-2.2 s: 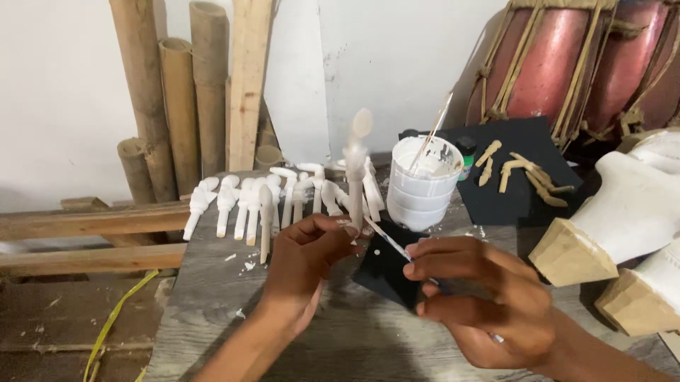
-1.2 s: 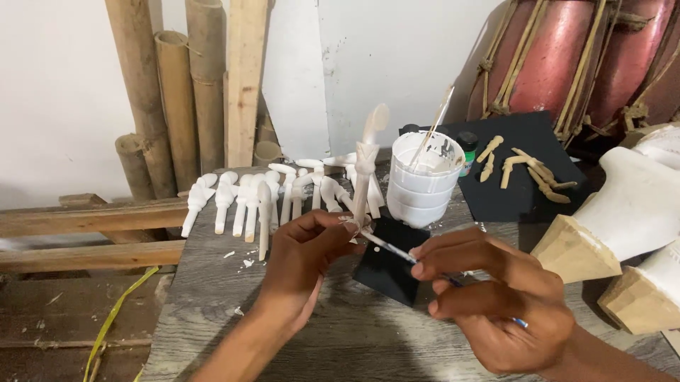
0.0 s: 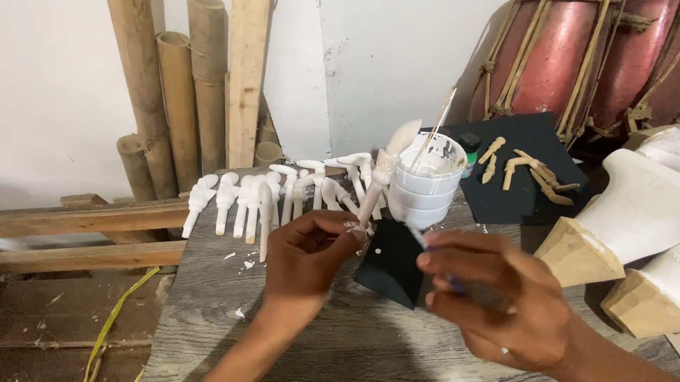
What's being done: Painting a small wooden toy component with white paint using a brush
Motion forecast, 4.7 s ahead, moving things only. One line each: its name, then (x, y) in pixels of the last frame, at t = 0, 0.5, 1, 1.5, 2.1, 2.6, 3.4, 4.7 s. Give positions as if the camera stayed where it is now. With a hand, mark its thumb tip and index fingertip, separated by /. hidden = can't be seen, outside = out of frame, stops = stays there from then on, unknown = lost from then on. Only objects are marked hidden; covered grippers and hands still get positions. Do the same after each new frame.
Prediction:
carved wooden puppet arm: (382, 174) (385, 175) (380, 175) (380, 175) (374, 170) (389, 175) (390, 180) (395, 182)
blue-handled paintbrush: (446, 274) (450, 260) (448, 257) (440, 272) (443, 266) (424, 275) (430, 279) (408, 296)
right hand: (435, 296)/(428, 296) (455, 282)/(439, 290) (445, 279)/(430, 288) (440, 293)/(429, 297) (439, 288)/(427, 296) (428, 304)/(421, 308) (434, 301)/(434, 316) (402, 326)/(405, 327)

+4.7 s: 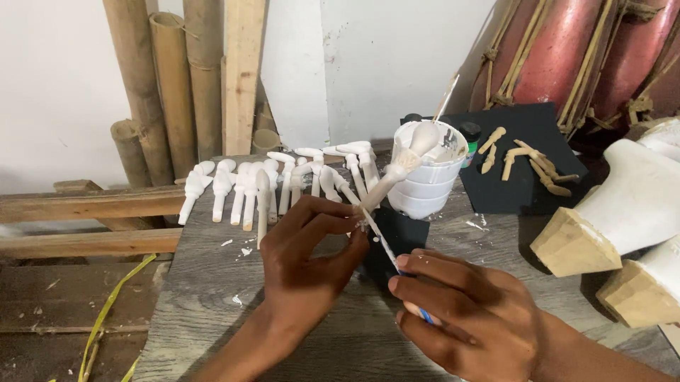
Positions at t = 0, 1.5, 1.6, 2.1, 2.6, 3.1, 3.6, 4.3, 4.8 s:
carved wooden puppet arm: (397, 170) (395, 173) (395, 173) (400, 174) (402, 175) (402, 174) (405, 177) stops
blue-handled paintbrush: (408, 284) (409, 290) (410, 288) (414, 289) (422, 286) (419, 285) (433, 270) (435, 264) (445, 255)
right hand: (401, 314)/(405, 315) (403, 321)/(404, 319) (400, 324)/(406, 321) (401, 326)/(416, 324) (415, 308)/(410, 308) (412, 314)/(413, 311) (436, 284)/(433, 294) (440, 281)/(438, 290) (449, 264)/(445, 270)

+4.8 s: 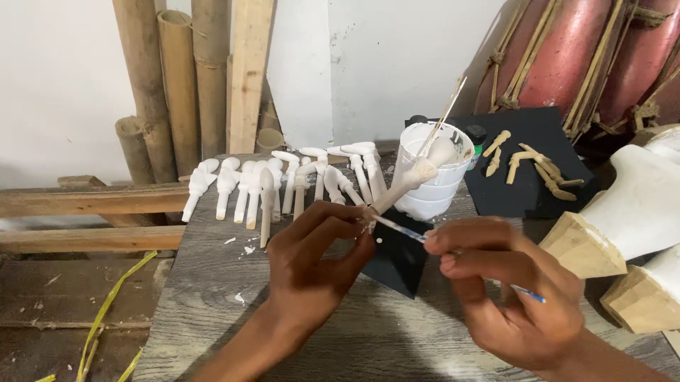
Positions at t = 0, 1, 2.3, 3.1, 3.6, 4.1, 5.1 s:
carved wooden puppet arm: (414, 178) (410, 173) (401, 163) stops
blue-handled paintbrush: (453, 253) (494, 248) (483, 262) (478, 239) (439, 265) (487, 246) (484, 244)
left hand: (372, 227)/(361, 238) (367, 224)/(358, 236) (363, 221)/(353, 235) (362, 222)/(355, 229) (360, 218)/(349, 224) stops
right hand: (457, 262)/(453, 268) (484, 258)/(480, 258) (476, 274)/(460, 281) (478, 256)/(467, 264) (442, 287)/(439, 298) (480, 256)/(463, 269) (483, 270)/(479, 280)

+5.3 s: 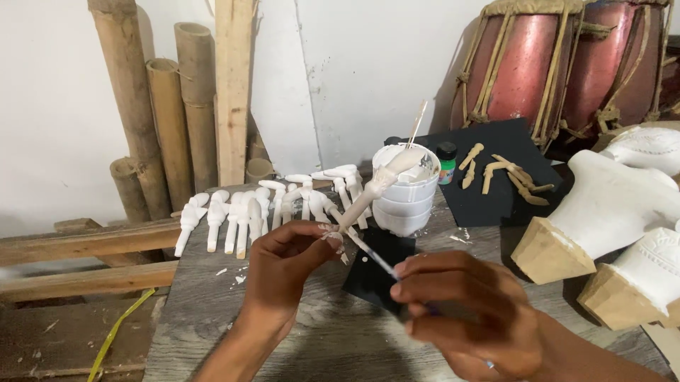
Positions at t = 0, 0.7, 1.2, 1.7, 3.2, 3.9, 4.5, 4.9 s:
blue-handled paintbrush: (412, 294) (417, 283) (422, 276) (425, 277) (402, 303) (428, 283) (468, 254) (468, 250)
right hand: (410, 317)/(411, 328) (426, 330)/(413, 321) (434, 330)/(414, 318) (429, 316)/(412, 311) (400, 335)/(407, 342) (434, 315)/(417, 322) (475, 273)/(458, 290) (476, 266)/(467, 288)

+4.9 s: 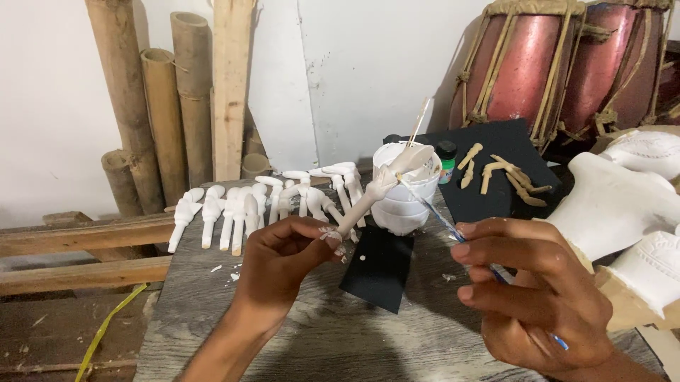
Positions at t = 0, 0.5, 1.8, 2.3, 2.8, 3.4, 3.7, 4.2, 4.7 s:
blue-handled paintbrush: (472, 249) (493, 247) (510, 238) (511, 237) (502, 246) (487, 253) (484, 255) (493, 244) (508, 242)
right hand: (479, 266)/(469, 288) (507, 269)/(495, 281) (523, 271)/(510, 281) (529, 270)/(508, 281) (510, 275)/(488, 288) (493, 278)/(476, 295) (489, 285)/(472, 301) (492, 279)/(473, 281) (516, 270)/(490, 286)

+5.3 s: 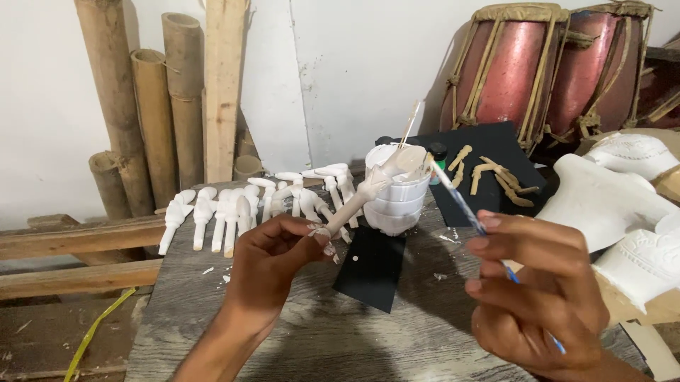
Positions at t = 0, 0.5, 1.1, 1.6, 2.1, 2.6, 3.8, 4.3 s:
carved wooden puppet arm: (370, 187) (369, 186) (368, 186) (369, 184) (339, 166) (234, 163) (212, 246) (212, 246)
blue-handled paintbrush: (490, 244) (482, 249) (464, 271) (399, 287) (416, 288) (430, 282) (435, 286) (437, 285)
left hand: (323, 239)/(316, 236) (324, 239)/(317, 235) (324, 238)/(315, 236) (327, 236)/(321, 234) (302, 223)/(298, 220) (202, 220)/(196, 212) (203, 297)/(199, 299) (206, 296)/(193, 293)
right hand: (497, 263)/(475, 283) (487, 280)/(467, 290) (463, 293)/(449, 308) (410, 333)/(397, 330) (414, 314)/(409, 327) (431, 304)/(427, 322) stops

